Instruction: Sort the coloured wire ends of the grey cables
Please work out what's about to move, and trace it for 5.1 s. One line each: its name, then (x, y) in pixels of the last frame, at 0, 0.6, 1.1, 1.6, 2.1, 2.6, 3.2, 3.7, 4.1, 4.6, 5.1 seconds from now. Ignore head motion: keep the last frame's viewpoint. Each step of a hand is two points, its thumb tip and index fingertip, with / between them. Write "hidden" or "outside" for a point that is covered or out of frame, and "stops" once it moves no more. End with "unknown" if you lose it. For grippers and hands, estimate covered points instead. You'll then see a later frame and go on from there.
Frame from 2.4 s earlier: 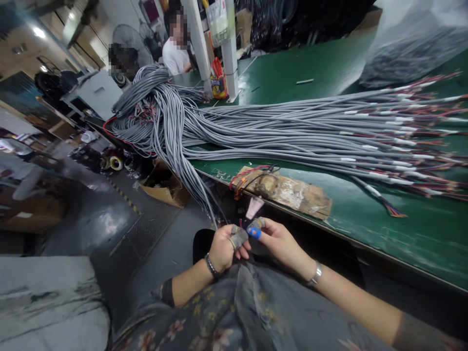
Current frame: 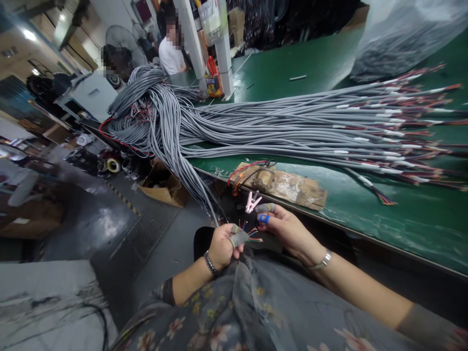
grey cable with coloured wire ends: (244, 232) (243, 230) (243, 229) (244, 232) (242, 231) (244, 221) (245, 225) (243, 220) stops
left hand: (250, 232)/(244, 240) (247, 229)/(240, 239) (248, 230)/(241, 240) (249, 231)/(242, 241) (246, 231)/(241, 238) (247, 223)/(243, 224) (250, 225)/(244, 232) (247, 220)/(244, 228) (249, 218)/(245, 226) (246, 221)/(241, 230) (250, 218)/(244, 228)
right hand: (255, 217)/(257, 214) (245, 231)/(252, 231) (250, 220)/(249, 224) (252, 216)/(259, 224) (259, 204)/(261, 214) (257, 192)/(245, 205) (258, 192)/(247, 204) (256, 195)/(248, 208) (254, 192)/(244, 202) (253, 197)/(247, 203) (257, 196)/(247, 203)

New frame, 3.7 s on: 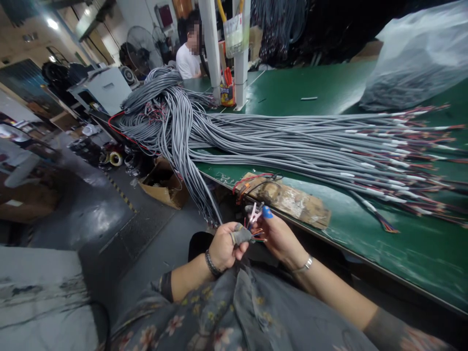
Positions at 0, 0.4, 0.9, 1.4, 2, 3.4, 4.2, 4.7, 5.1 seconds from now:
right hand: (262, 205)/(252, 218) (260, 202)/(248, 212) (259, 208)/(251, 212) (262, 207)/(251, 212) (262, 207)/(252, 213) (256, 225)/(251, 231) (264, 207)/(257, 219) (263, 206)/(252, 213) (268, 203)/(252, 214)

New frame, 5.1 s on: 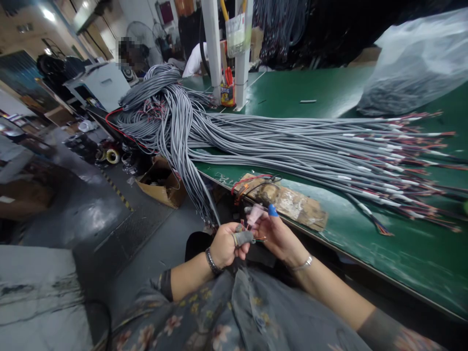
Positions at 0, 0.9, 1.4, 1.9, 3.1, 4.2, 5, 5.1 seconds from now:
grey cable with coloured wire ends: (246, 231) (242, 226) (241, 229) (242, 244) (236, 235) (238, 236) stops
left hand: (254, 231)/(247, 239) (251, 227)/(245, 235) (250, 231)/(243, 240) (262, 254)/(250, 254) (246, 235)/(242, 241) (246, 238)/(242, 245) (254, 243)/(245, 249) (255, 244)/(245, 249)
right hand: (267, 204)/(250, 215) (264, 206)/(250, 216) (267, 209)/(249, 221) (245, 242)/(249, 246) (248, 234)/(251, 239) (252, 236)/(250, 239) (246, 237)/(246, 239) (246, 237)/(246, 238)

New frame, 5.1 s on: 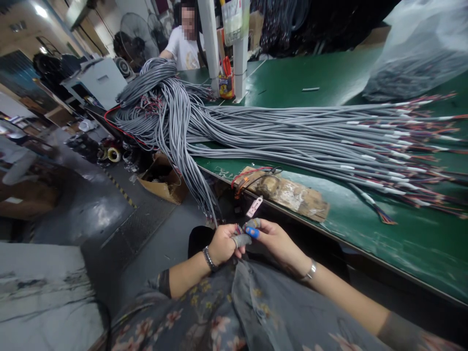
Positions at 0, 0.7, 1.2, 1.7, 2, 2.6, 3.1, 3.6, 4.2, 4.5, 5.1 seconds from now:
grey cable with coloured wire ends: (241, 231) (239, 227) (240, 219) (241, 220) (241, 224) (239, 218) (240, 221) (238, 219) (239, 220) (238, 221) (241, 228)
left hand: (255, 236)/(245, 241) (246, 228)/(243, 237) (247, 223)/(244, 227) (250, 222)/(247, 229) (251, 227)/(246, 234) (250, 220)/(247, 227) (250, 224)/(246, 231) (247, 220)/(245, 227) (248, 220)/(247, 227) (249, 222)/(245, 230) (254, 232)/(248, 240)
right hand: (246, 229)/(247, 231) (267, 209)/(254, 218) (263, 199)/(250, 212) (265, 195)/(249, 206) (261, 199)/(249, 208) (264, 199)/(247, 207) (267, 198)/(250, 206) (257, 202)/(249, 207) (264, 198)/(249, 202) (266, 202)/(247, 212) (250, 230)/(249, 229)

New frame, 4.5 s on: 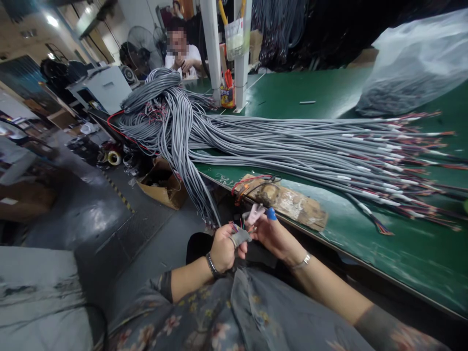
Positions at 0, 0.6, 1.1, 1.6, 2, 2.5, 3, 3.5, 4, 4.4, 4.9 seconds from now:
left hand: (250, 229)/(245, 237) (255, 240)/(248, 247) (247, 232)/(242, 243) (251, 237)/(247, 246) (250, 236)/(245, 245) (249, 234)/(243, 244) (249, 235)/(244, 244) (249, 237)/(243, 246) (244, 228)/(241, 236) (248, 225)/(246, 232) (251, 227)/(247, 234)
right hand: (267, 210)/(248, 219) (251, 238)/(249, 236) (249, 237)/(251, 239) (251, 229)/(258, 239) (248, 234)/(249, 236) (247, 235)/(251, 238) (251, 232)/(258, 241) (247, 235)/(249, 240) (262, 209)/(252, 219) (265, 205)/(249, 215) (262, 202)/(249, 211)

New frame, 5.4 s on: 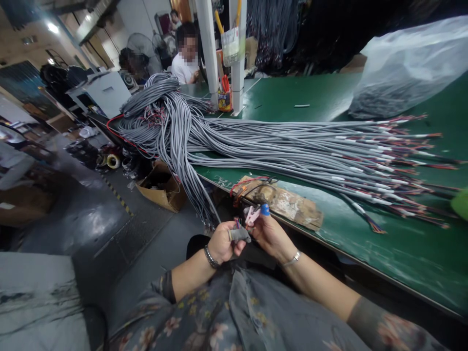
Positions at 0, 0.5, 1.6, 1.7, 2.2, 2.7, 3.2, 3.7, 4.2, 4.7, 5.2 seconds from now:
grey cable with coloured wire ends: (239, 225) (235, 229) (229, 226) (230, 225) (236, 222) (235, 226) (227, 228) (235, 231) (223, 234) (231, 240) (231, 240)
left hand: (248, 229)/(246, 235) (246, 230)/(241, 238) (237, 226)/(235, 233) (236, 225)/(236, 231) (240, 223)/(240, 226) (239, 229)/(239, 234) (235, 230)/(232, 237) (246, 235)/(239, 242) (232, 219)/(233, 215) (223, 170)/(223, 160) (219, 178)/(224, 171)
right hand: (261, 203)/(247, 213) (255, 210)/(249, 216) (260, 215)/(252, 226) (261, 211)/(250, 221) (259, 208)/(249, 211) (263, 209)/(249, 216) (248, 232)/(244, 231) (246, 231)/(249, 237) (303, 223)/(300, 229) (328, 196)/(319, 200) (326, 193)/(316, 197)

